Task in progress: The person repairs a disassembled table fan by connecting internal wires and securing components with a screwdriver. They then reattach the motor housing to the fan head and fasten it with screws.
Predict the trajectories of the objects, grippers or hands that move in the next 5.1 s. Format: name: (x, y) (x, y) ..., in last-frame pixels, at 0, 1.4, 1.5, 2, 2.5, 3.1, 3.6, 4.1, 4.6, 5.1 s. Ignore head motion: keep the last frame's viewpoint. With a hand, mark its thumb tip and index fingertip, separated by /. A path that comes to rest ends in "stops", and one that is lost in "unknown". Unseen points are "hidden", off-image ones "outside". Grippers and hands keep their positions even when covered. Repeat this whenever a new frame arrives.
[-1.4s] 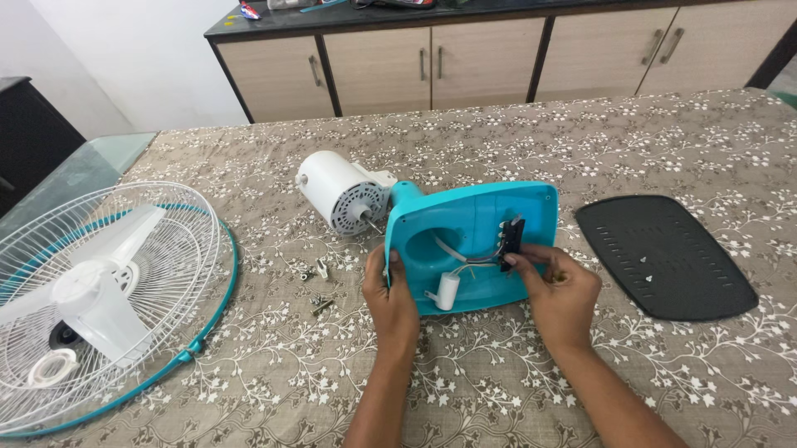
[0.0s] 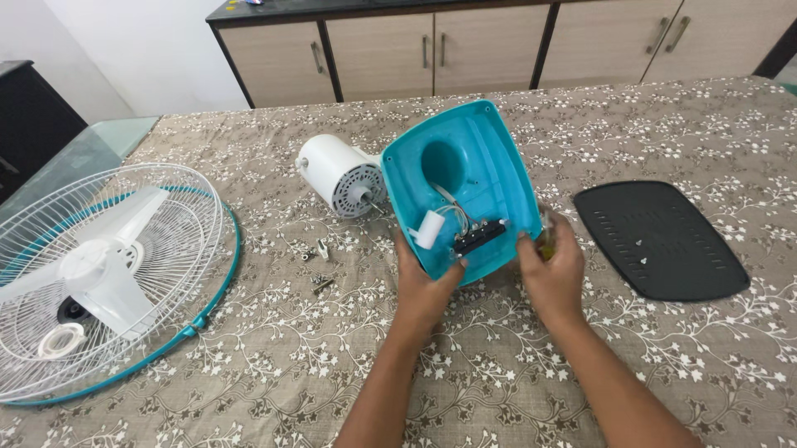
teal fan base: (461, 189) (471, 206) (474, 204) (474, 204) (473, 207) (469, 203) (445, 197) (441, 196) stops
white cylindrical capacitor: (430, 229) (536, 215) (529, 210) (533, 219) (535, 208) (483, 214) (472, 215) (465, 217) (462, 219) (456, 219)
yellow-handled screwdriver: (547, 246) (572, 246) (574, 245) (573, 238) (575, 228) (526, 243) (512, 252) stops
left hand: (463, 262)/(417, 214) (451, 248)/(378, 209) (451, 247)/(430, 228) (473, 238)/(476, 230) (459, 213)/(467, 212) (471, 223)/(473, 192) (466, 226)/(457, 200) (461, 245)/(451, 203) (466, 244)/(444, 196) (464, 237)/(441, 200)
right hand: (521, 234)/(537, 205) (531, 220)/(559, 220) (533, 227)/(556, 212) (524, 215)/(552, 218) (532, 210)/(542, 186) (484, 227)/(490, 206) (479, 233)/(482, 209) (474, 233)/(479, 215) (474, 234)/(473, 219) (470, 238)/(468, 221)

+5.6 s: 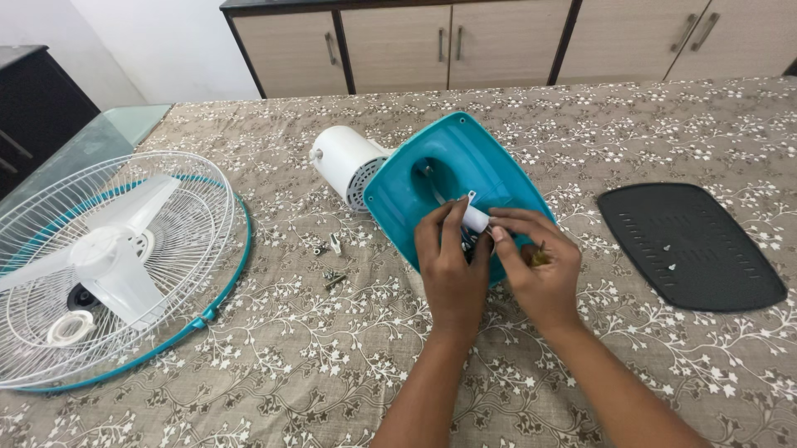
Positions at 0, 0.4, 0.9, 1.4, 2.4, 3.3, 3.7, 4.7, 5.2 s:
yellow-handled screwdriver: (540, 256) (625, 265) (740, 280) (709, 272) (530, 199) (532, 201) (532, 199) (541, 198) (538, 197)
small silver screw: (673, 266) (673, 266) (673, 266) (612, 244) (475, 192) (472, 202) (475, 203) (484, 195) (481, 199)
left hand: (487, 232)/(465, 200) (486, 233)/(463, 203) (483, 233)/(459, 202) (487, 233)/(462, 203) (479, 237)/(459, 204) (476, 236)/(461, 208) (471, 235)/(463, 210) (410, 213)/(381, 187) (405, 216)/(382, 186)
right hand: (498, 232)/(492, 221) (582, 230)/(576, 222) (706, 272)/(709, 261) (679, 273)/(690, 266) (482, 196)/(478, 185) (482, 210)/(481, 204) (483, 210)/(483, 202) (491, 198)/(489, 188) (488, 202)/(490, 196)

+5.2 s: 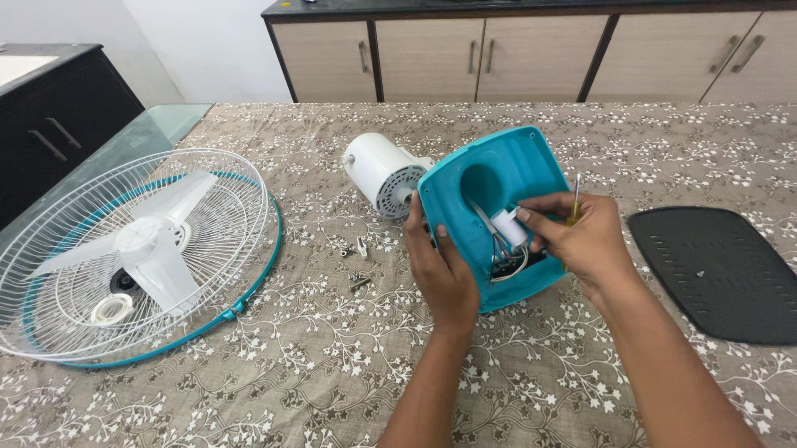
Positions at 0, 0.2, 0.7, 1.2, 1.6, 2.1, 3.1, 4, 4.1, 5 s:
small silver screw: (514, 213) (517, 211) (524, 211) (526, 212) stops
left hand: (438, 225)/(417, 194) (470, 230)/(425, 204) (524, 244)/(511, 207) (520, 244)/(516, 213) (517, 241)/(514, 210) stops
right hand: (521, 216)/(522, 210) (522, 216)/(522, 210) (528, 215)/(530, 212) (530, 217)/(544, 213) (571, 237)/(564, 203) (576, 228)/(572, 210) (585, 227)/(582, 207) (590, 226)/(595, 205) (589, 234)/(600, 209) (583, 228)/(591, 211)

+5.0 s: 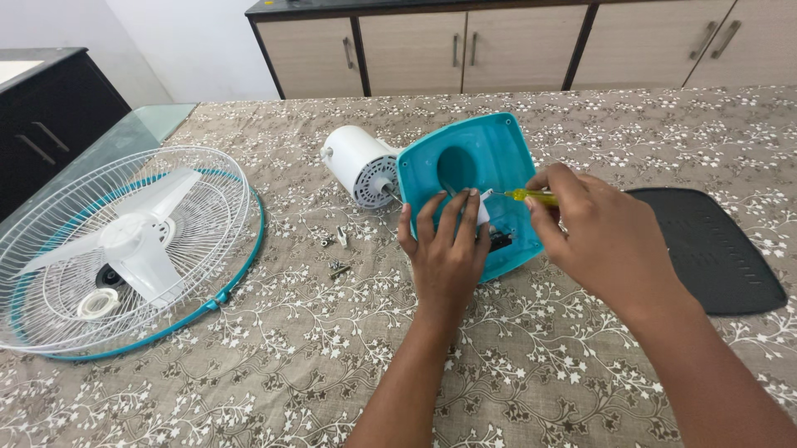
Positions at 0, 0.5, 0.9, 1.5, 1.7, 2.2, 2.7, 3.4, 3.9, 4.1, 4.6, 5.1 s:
right hand: (536, 206)/(543, 191) (535, 205)/(541, 185) (537, 209)/(537, 191) (546, 202)/(547, 187) (539, 205)/(543, 189) (536, 203)/(569, 212) (533, 198)/(549, 186) (551, 195)/(542, 161) (532, 196)/(560, 185) (537, 191)/(564, 186) (545, 181)/(570, 184) (537, 199)/(542, 174)

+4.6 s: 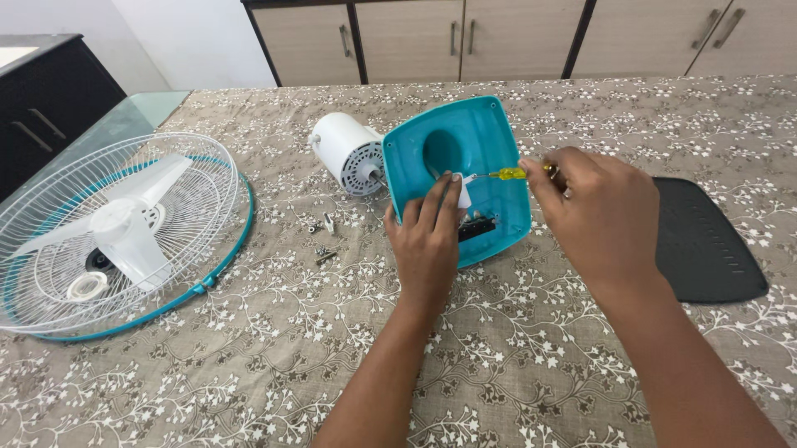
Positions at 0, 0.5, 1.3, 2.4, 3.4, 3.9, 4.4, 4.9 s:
yellow-handled screwdriver: (512, 173) (506, 173) (490, 182) (503, 170) (497, 175) (498, 177) (517, 173) (501, 177)
left hand: (461, 210)/(453, 179) (468, 213)/(447, 177) (459, 206)/(443, 180) (422, 197)/(414, 184) stops
right hand: (524, 167)/(549, 171) (515, 185)/(521, 160) (493, 186)/(521, 184) (525, 176)/(528, 167) (517, 190)/(525, 171) (505, 193)/(531, 184) (510, 192)/(518, 162) (528, 191)/(529, 183)

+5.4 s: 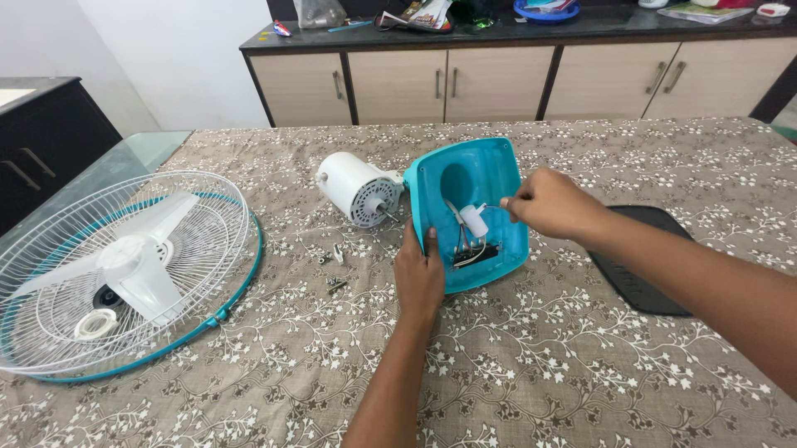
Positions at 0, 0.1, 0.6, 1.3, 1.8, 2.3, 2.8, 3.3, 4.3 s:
teal fan base: (468, 215) (467, 215) (461, 214) (466, 211) (462, 210) (456, 211) stops
yellow-handled screwdriver: (501, 205) (501, 205) (496, 242) (503, 243) (510, 237) (505, 230) (521, 228) (529, 217) (512, 218)
left hand: (430, 226)/(422, 216) (430, 226)/(423, 215) (427, 229)/(423, 227) (463, 248)/(472, 202) (470, 238)/(465, 201) (472, 235)/(459, 197) (465, 237)/(453, 199) stops
right hand: (502, 204)/(516, 217) (507, 201)/(518, 222) (479, 238)/(492, 223) (470, 241)/(484, 216) (483, 231)/(485, 211) (483, 231)/(480, 216) (511, 229)/(510, 220) (513, 218)/(507, 207) (503, 228)/(503, 212)

